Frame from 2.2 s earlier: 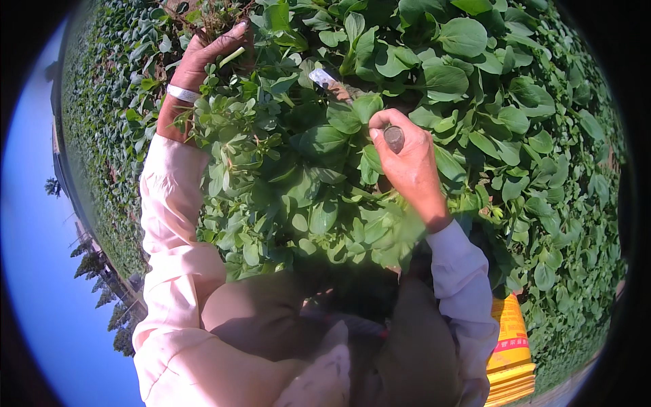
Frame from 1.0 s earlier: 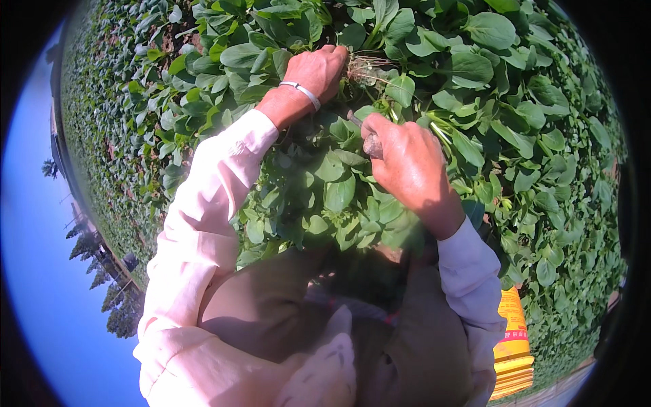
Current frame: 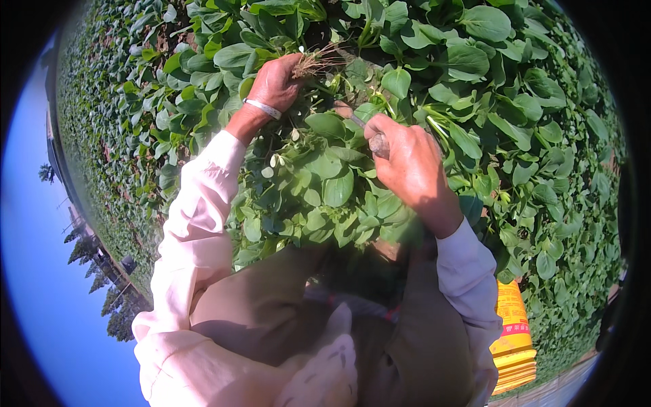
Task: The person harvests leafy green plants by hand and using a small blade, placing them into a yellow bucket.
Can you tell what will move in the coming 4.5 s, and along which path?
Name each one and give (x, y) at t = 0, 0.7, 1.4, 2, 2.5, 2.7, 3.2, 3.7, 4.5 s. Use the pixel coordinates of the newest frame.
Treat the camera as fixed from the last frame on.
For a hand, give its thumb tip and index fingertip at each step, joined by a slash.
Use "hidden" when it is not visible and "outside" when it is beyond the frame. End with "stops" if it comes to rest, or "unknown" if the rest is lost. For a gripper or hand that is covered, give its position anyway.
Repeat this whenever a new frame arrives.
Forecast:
small weeding blade with wooden handle: (358, 121) (365, 121) (374, 112) (347, 163) (404, 129) (412, 136) (414, 140) (383, 157) (378, 163)
bunch of leafy weeds with roots: (302, 81) (303, 122) (315, 163) (365, 121) (316, 85) (365, 96) (370, 94) (325, 103) (350, 113)
left hand: (301, 77)/(303, 68) (309, 118)/(303, 106) (307, 165)/(306, 153) (342, 117)/(343, 110) (322, 76)/(326, 66) (347, 85)/(349, 79) (350, 87)/(346, 87) (336, 99)/(333, 89) (341, 105)/(338, 105)
right hand: (383, 152)/(378, 139) (391, 149)/(389, 136) (398, 142)/(396, 137) (358, 199)/(359, 189) (418, 172)/(412, 154) (425, 171)/(419, 155) (421, 167)/(421, 157) (401, 185)/(397, 174) (396, 202)/(395, 189)

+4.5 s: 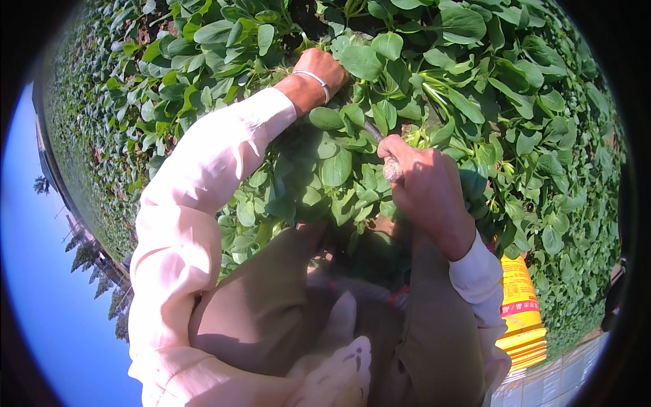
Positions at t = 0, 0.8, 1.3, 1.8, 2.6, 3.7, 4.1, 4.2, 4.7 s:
small weeding blade with wooden handle: (373, 132) (394, 134) (407, 116) (425, 93) (329, 113) (323, 120) (315, 126) (314, 127) (309, 128)
bunch of leafy weeds with roots: (341, 86) (435, 22) (486, 397) hidden hidden hidden hidden hidden hidden
bunch of leafy weeds with thin roots: hidden hidden hidden hidden hidden (276, 99) (276, 101) (271, 121) (282, 116)
left hand: (331, 79)/(327, 79) outside (521, 391)/(538, 376) (315, 102)/(293, 83) (292, 56)/(298, 51) (278, 108)/(272, 105) (270, 113)/(270, 107) (256, 101)/(256, 93) (274, 85)/(276, 79)
right hand: (395, 173)/(393, 159) (410, 167)/(402, 147) (428, 175)/(427, 160) (453, 130)/(454, 122) (359, 146)/(348, 128) (356, 153)/(341, 135) (348, 155)/(332, 139) (347, 155)/(331, 141) (342, 155)/(324, 141)

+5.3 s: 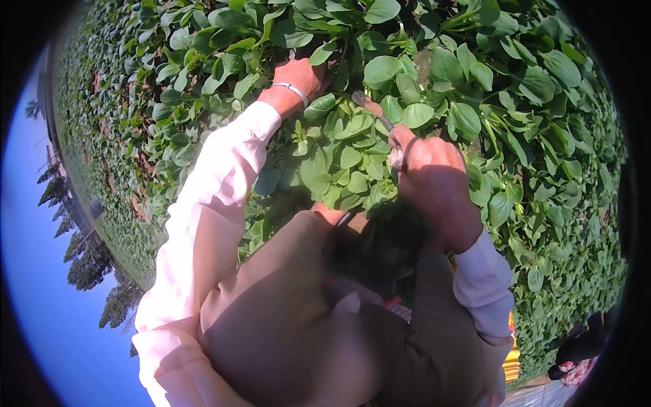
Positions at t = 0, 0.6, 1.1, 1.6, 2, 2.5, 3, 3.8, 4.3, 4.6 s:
small weeding blade with wooden handle: (384, 120) (387, 122) (389, 120) (370, 135) stops
bunch of leafy weeds with thin roots: (313, 100) (320, 108) (289, 67) (318, 91) (304, 74) (313, 89) (316, 96) (321, 95) stops
left hand: (332, 77)/(317, 66) (323, 91)/(317, 88) (291, 61)/(291, 58) (321, 86)/(308, 82) (312, 79)/(307, 72) (328, 93)/(319, 91) (317, 83)/(309, 76) (324, 96)/(311, 88) (327, 104)/(313, 97) (328, 109)/(312, 99)
right hand: (401, 157)/(395, 137) (407, 154)/(403, 139) (403, 153)/(398, 139) (391, 169)/(396, 159) (391, 176)/(398, 164) (390, 176)/(402, 169) (390, 179)/(401, 168) (388, 176)/(401, 166) (388, 175)/(396, 165) (389, 173)/(387, 161)

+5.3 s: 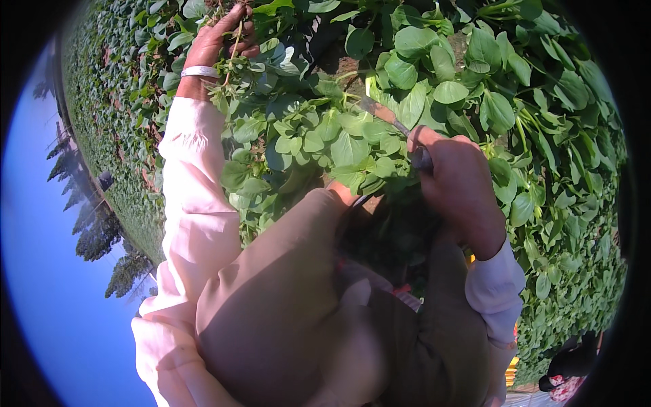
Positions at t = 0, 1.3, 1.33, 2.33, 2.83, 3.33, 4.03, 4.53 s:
small weeding blade with wooden handle: (398, 124) (365, 150) (366, 149) (383, 152) stops
bunch of leafy weeds with thin roots: (232, 56) (306, 129) (300, 115) (343, 127) (332, 133) (336, 138) (329, 139) (292, 119)
left hand: (238, 12)/(248, 22) (306, 137)/(314, 115) (301, 123)/(305, 102) (351, 116)/(335, 113) (343, 124)/(323, 125) (339, 132)/(339, 131) (333, 129)/(332, 111) (294, 126)/(291, 112)
right hand: (422, 160)/(417, 146) (391, 171)/(384, 164) (396, 174)/(389, 166) (414, 180)/(406, 172) (411, 182)/(404, 172) (412, 183)/(404, 172) (414, 181)/(407, 169) (413, 178)/(404, 169)

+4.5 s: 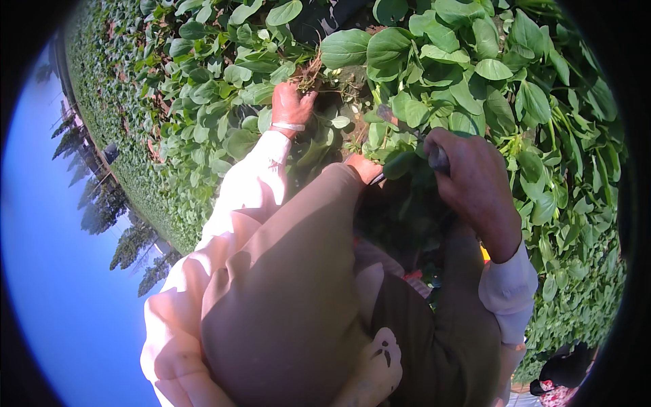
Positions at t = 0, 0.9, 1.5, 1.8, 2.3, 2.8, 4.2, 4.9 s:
small weeding blade with wooden handle: (413, 131) (412, 132) (410, 130) (410, 131) (409, 129) (356, 90) (304, 53) (352, 114)
bunch of leafy weeds with thin roots: (310, 86) (344, 76) (341, 80) (353, 134) (331, 89) (317, 104) (324, 129) (276, 147)
left hand: (312, 94)/(309, 79) (334, 67)/(332, 66) (317, 81)/(318, 78) (334, 133)/(345, 123) (318, 110)/(316, 97) (315, 97)/(299, 102) (326, 112)/(316, 102) (271, 135)/(271, 123)
right hand: (444, 161)/(436, 150) (443, 160)/(433, 148) (441, 163)/(435, 146) (439, 158)/(434, 147) (440, 161)/(434, 146) (382, 119)/(366, 91) (325, 45)/(317, 46) (380, 121)/(368, 114)

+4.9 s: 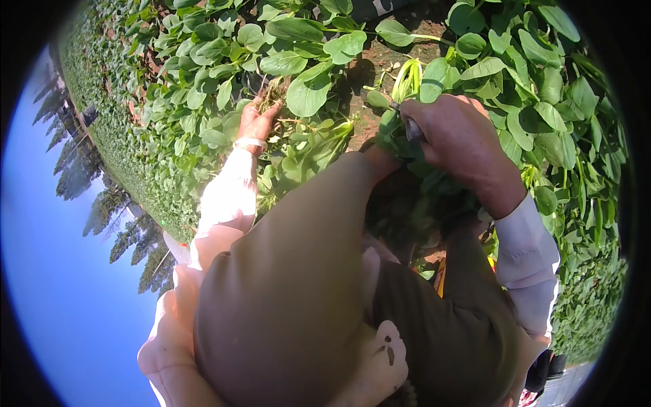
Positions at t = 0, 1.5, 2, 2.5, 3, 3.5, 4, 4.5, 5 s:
small weeding blade with wooden handle: (399, 110) (389, 130) (390, 129) (415, 132) (406, 150) (428, 141) (522, 208) (555, 194) (556, 179)
bunch of leafy weeds with thin roots: (285, 120) (345, 133) (318, 137) (298, 135) (311, 135) (295, 137) hidden (450, 376) (411, 392)
left hand: (282, 105)/(282, 92) (350, 117)/(340, 111) (314, 109)/(319, 109) (294, 115)/(295, 97) (304, 119)/(297, 108) (287, 116)/(281, 103) unknown
right hand: (427, 126)/(417, 114) (413, 151)/(406, 143) (412, 147)/(405, 137) (432, 147)/(420, 136) (430, 175)/(420, 163) (454, 165)/(452, 156) (519, 225)/(522, 215) (488, 285)/(492, 280) (488, 290)/(491, 286)

